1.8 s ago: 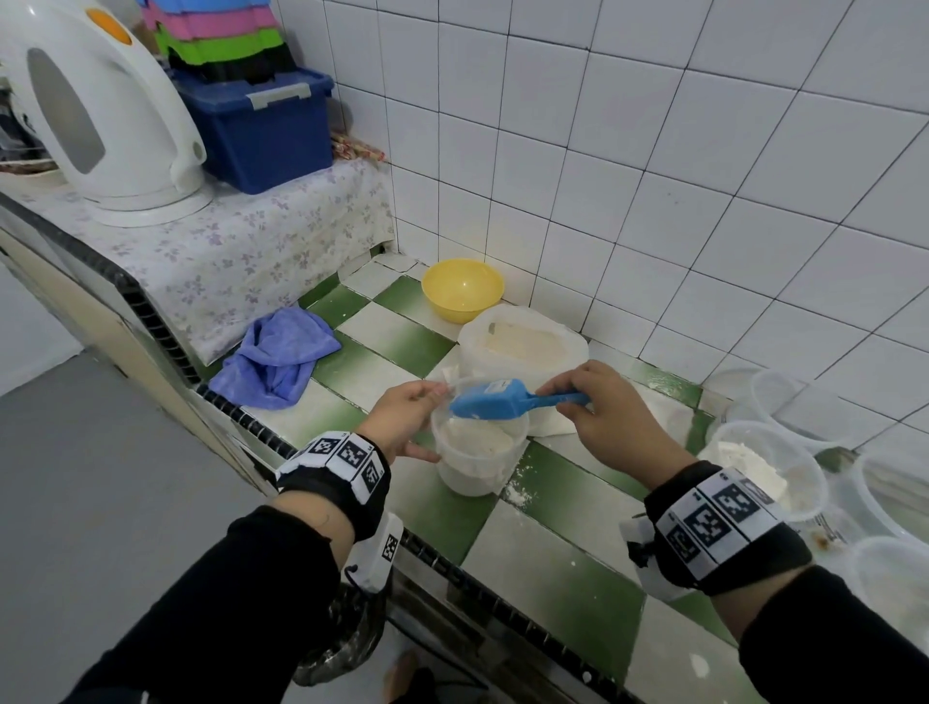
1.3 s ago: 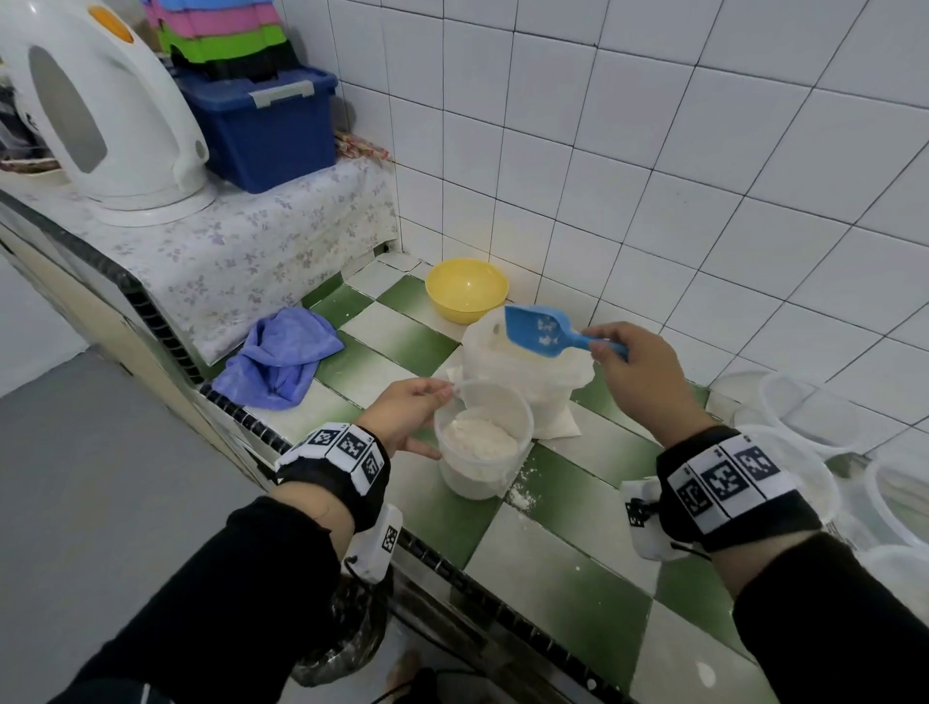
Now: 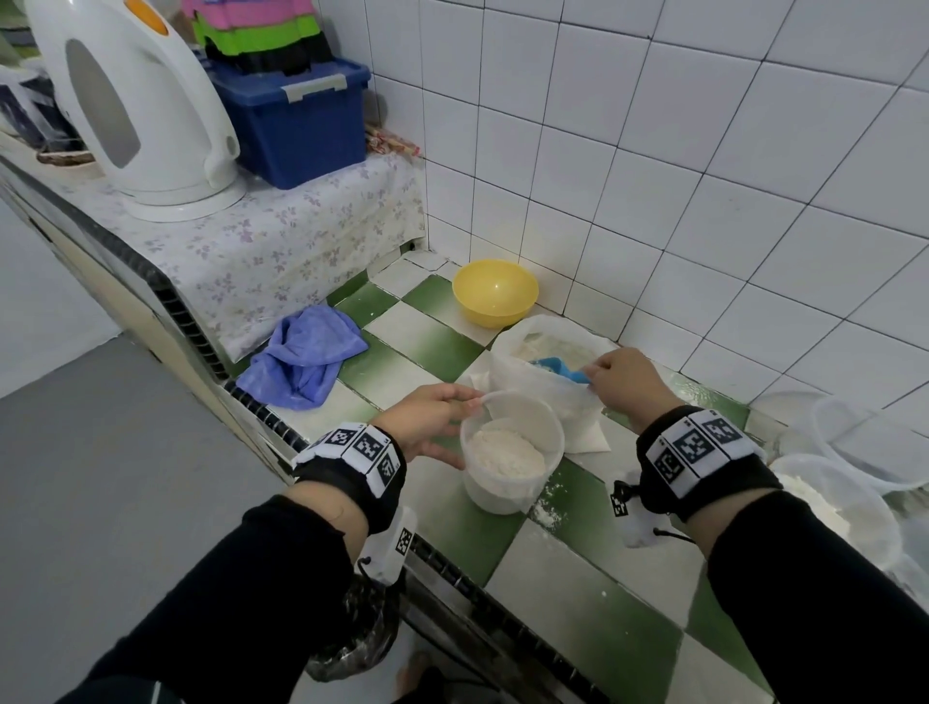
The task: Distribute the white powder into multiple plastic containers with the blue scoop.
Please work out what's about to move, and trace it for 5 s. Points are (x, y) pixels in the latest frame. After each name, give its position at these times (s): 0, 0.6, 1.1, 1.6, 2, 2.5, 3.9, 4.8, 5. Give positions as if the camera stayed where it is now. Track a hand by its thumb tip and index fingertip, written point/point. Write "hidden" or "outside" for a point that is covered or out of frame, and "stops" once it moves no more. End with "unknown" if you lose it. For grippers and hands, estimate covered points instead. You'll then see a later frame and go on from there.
blue plastic scoop: (560, 372) (584, 366) (593, 401) (549, 419) (551, 416) (538, 446) (571, 383) (586, 361) (585, 366)
right hand: (588, 370)/(585, 382) (622, 370)/(613, 380) (645, 410)/(623, 413) (596, 431)/(575, 419) (603, 424)/(580, 410) (575, 434)/(553, 430) (603, 386)/(600, 399) (630, 358)/(618, 368) (636, 360)/(622, 374)

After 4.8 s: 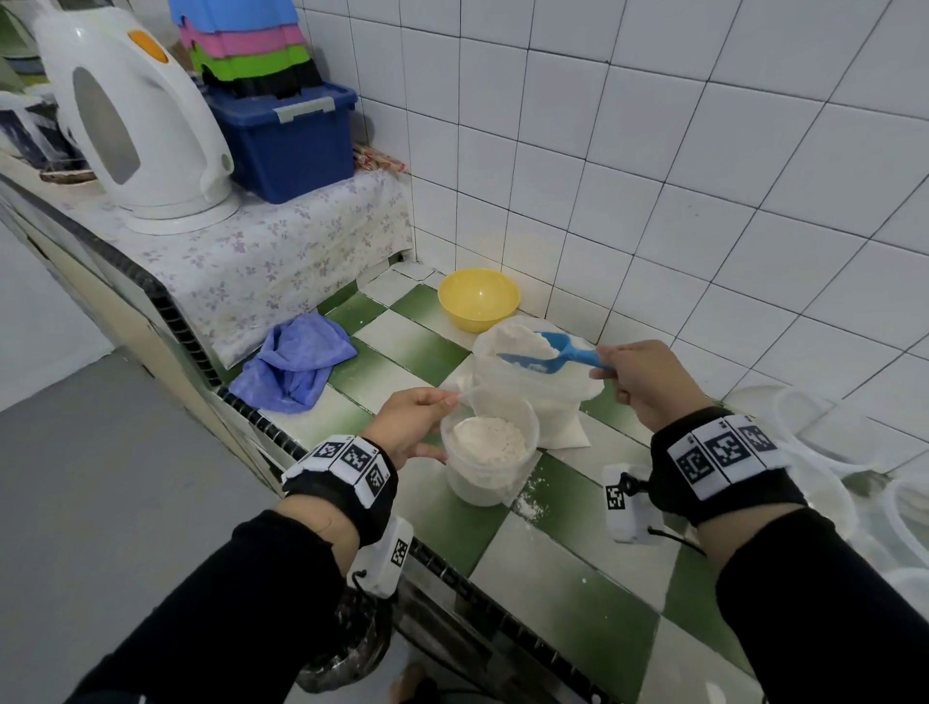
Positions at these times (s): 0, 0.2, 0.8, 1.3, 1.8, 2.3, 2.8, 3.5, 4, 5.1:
blue plastic scoop: (557, 354) (555, 356) (520, 409) (522, 396) (515, 422) (512, 424) (547, 354) (547, 373) stops
clear round plastic container: (489, 447) (489, 447) (489, 447) (489, 447) (489, 447) (489, 447) (489, 447) (489, 447) (486, 447) (682, 595)
left hand: (457, 404)/(463, 406) (456, 407)/(463, 405) (454, 411)/(461, 407) (450, 413)/(461, 406) (454, 413)/(462, 407) (453, 412)/(462, 407) (454, 414)/(461, 406) (448, 412)/(458, 401) (449, 408)/(460, 397) (646, 552)/(671, 518)
right hand: (600, 351)/(589, 361) (603, 351)/(591, 365) (556, 416)/(546, 419) (565, 400)/(547, 396) (555, 413)/(531, 407) (550, 408)/(531, 411) (609, 362)/(586, 356) (566, 379)/(563, 374) (561, 420)/(579, 415) (754, 641)/(769, 600)

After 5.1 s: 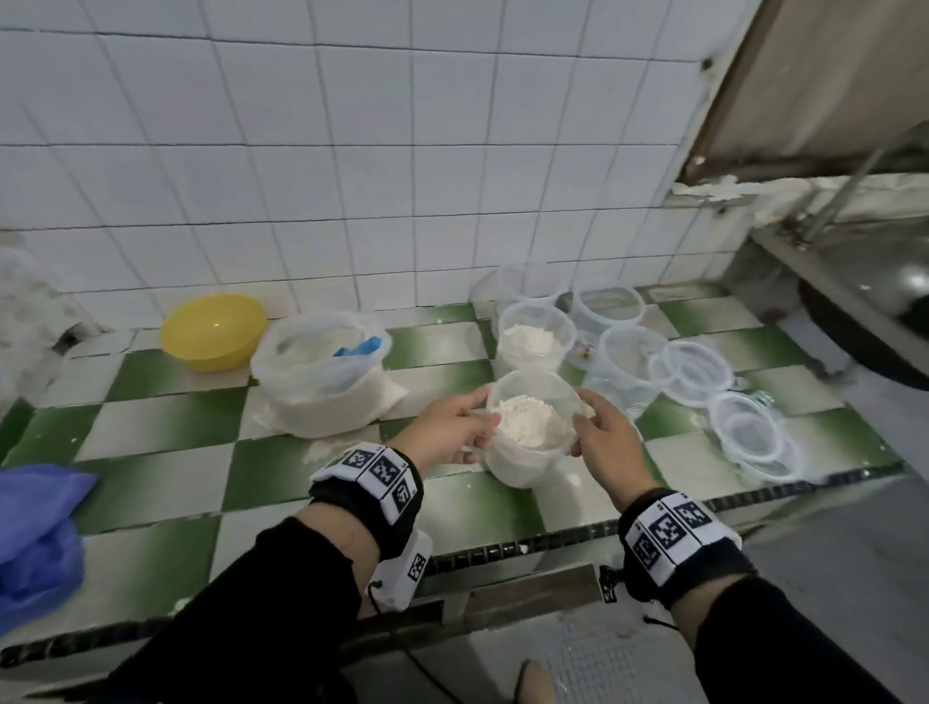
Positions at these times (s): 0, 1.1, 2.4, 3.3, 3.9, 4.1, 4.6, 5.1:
clear round plastic container: (531, 428) (568, 384) stops
clear round plastic container: (627, 369) (635, 366) (489, 322) (322, 457) stops
plastic bag of white powder: (325, 375) (325, 375) (325, 375) (325, 375) (326, 364) (325, 355) (321, 355) (328, 363)
left hand: (498, 419)/(496, 387) (538, 366)/(540, 360) (412, 279)/(430, 278) (254, 413)/(276, 435) (263, 338)/(243, 333) (247, 332)/(228, 321) (262, 319)/(263, 310) (264, 338)/(279, 321)
right hand: (577, 418)/(570, 391) (668, 365)/(687, 349) (541, 286)/(524, 245) (360, 418)/(339, 404) (371, 320)/(387, 299) (379, 306)/(385, 281) (357, 304)/(341, 300) (379, 319)/(351, 311)

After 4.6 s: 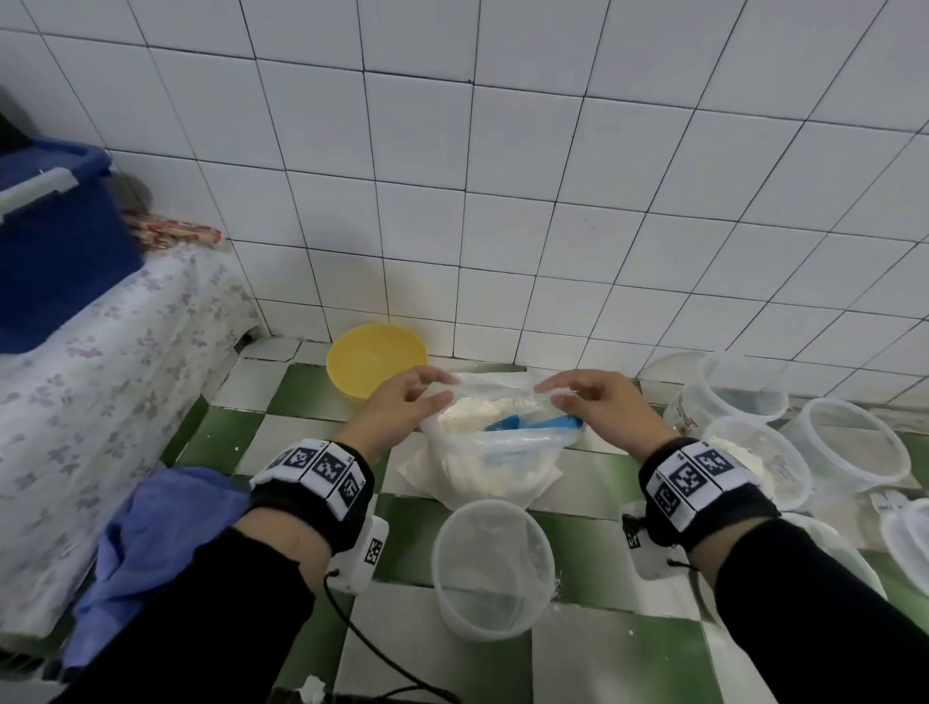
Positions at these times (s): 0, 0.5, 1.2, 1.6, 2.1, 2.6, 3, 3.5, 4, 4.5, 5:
plastic bag of white powder: (496, 438) (496, 443) (496, 446) (495, 449) (496, 452) (488, 458) (489, 459) (497, 449) (498, 443) (491, 444) (495, 451)
left hand: (453, 393)/(455, 383) (443, 407)/(461, 391) (444, 414)/(441, 393) (426, 431)/(422, 405) (418, 436)/(422, 421) (422, 442)/(421, 428) (421, 439)/(419, 423) (436, 398)/(432, 399) (441, 396)/(434, 392) (459, 441)/(448, 388) (461, 475)/(455, 402)
right hand: (557, 399)/(539, 389) (568, 412)/(540, 398) (567, 412)/(564, 405) (576, 455)/(574, 422) (577, 462)/(579, 429) (564, 464)/(560, 432) (572, 471)/(569, 436) (568, 424)/(564, 403) (574, 387)/(578, 380) (528, 426)/(539, 414) (580, 418)/(555, 410)

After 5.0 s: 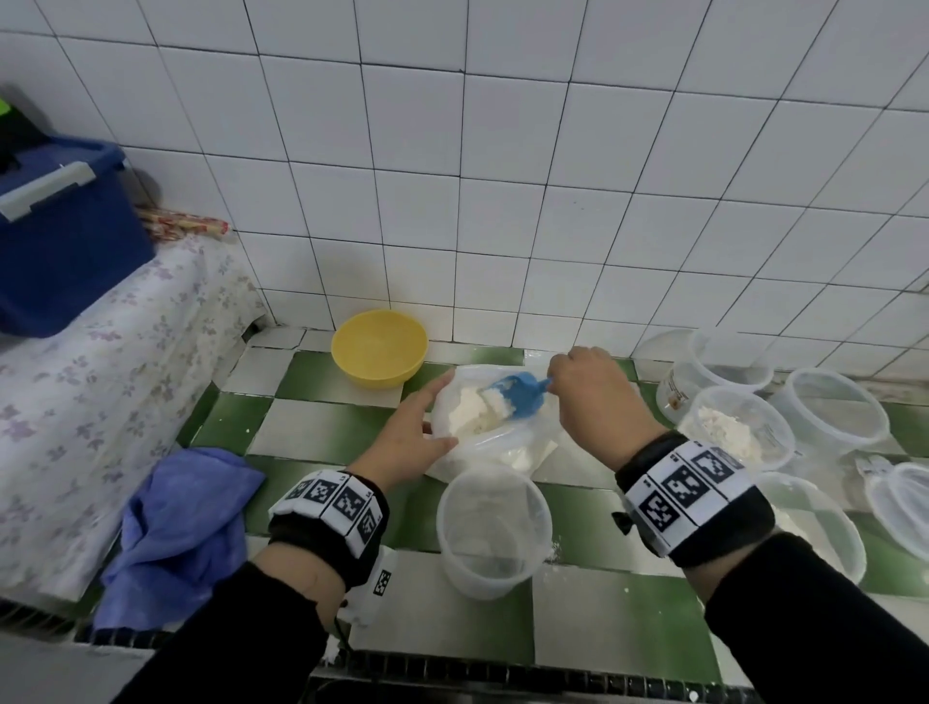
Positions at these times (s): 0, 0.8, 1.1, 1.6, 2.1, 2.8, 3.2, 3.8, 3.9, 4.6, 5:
blue plastic scoop: (525, 392) (527, 416) (539, 412) (555, 411) (587, 482) (569, 540) (585, 494) (587, 434) (576, 435) (561, 435) (565, 427)
plastic bag of white powder: (493, 421) (492, 428) (502, 425) (531, 440) stops
left hand: (462, 442)/(454, 375) (461, 457)/(457, 388) (465, 446)/(454, 387) (461, 457)/(431, 417) (460, 496)/(465, 479) (460, 502)/(469, 483) (456, 500)/(468, 481) (460, 496)/(469, 479) (462, 495)/(471, 478) (471, 490)/(477, 479) (448, 495)/(459, 495)
right hand: (573, 383)/(549, 378) (562, 418)/(550, 417) (562, 414)/(557, 422) (571, 393)/(563, 404) (585, 434)/(582, 449) (567, 491)/(553, 491) (585, 436)/(571, 445) (587, 404)/(564, 396) (580, 413)/(560, 403) (566, 419)/(555, 425) (576, 404)/(564, 406)

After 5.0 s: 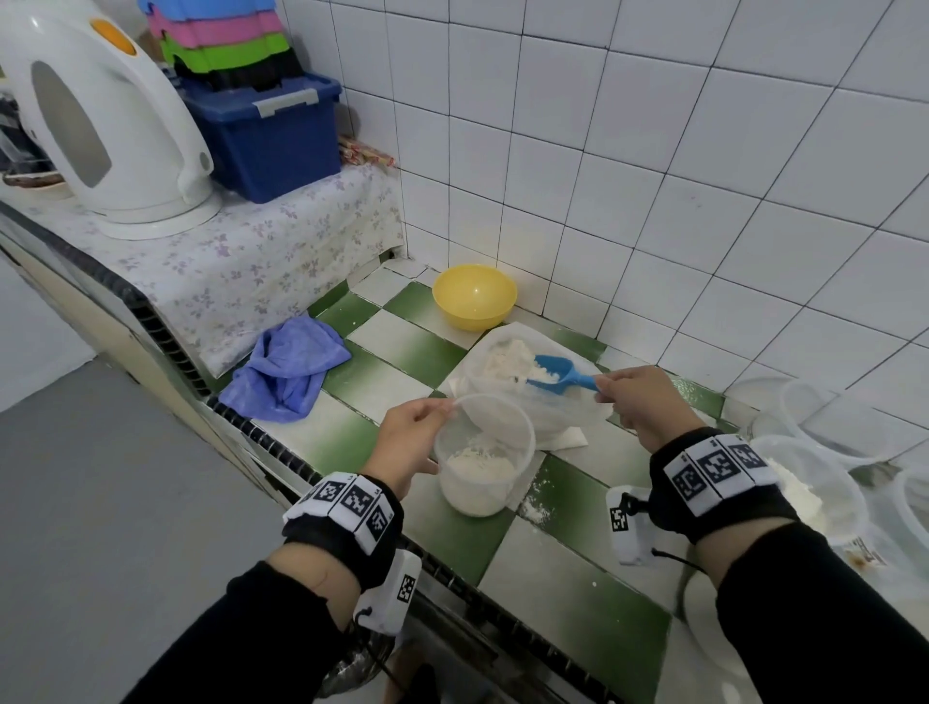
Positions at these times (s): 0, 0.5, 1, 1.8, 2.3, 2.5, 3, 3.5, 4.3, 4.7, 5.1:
blue plastic scoop: (559, 376) (525, 408) (488, 427) (555, 362) (531, 369) (534, 373) (544, 370) (533, 392) (493, 418) (516, 384) (568, 363)
right hand: (601, 384)/(592, 386) (574, 404)/(559, 406) (539, 435)/(517, 422) (602, 368)/(582, 356) (564, 373)/(553, 377) (565, 376)/(557, 384) (587, 379)/(578, 389) (588, 389)/(570, 395) (539, 417)/(523, 410) (574, 387)/(559, 387) (611, 371)/(598, 362)

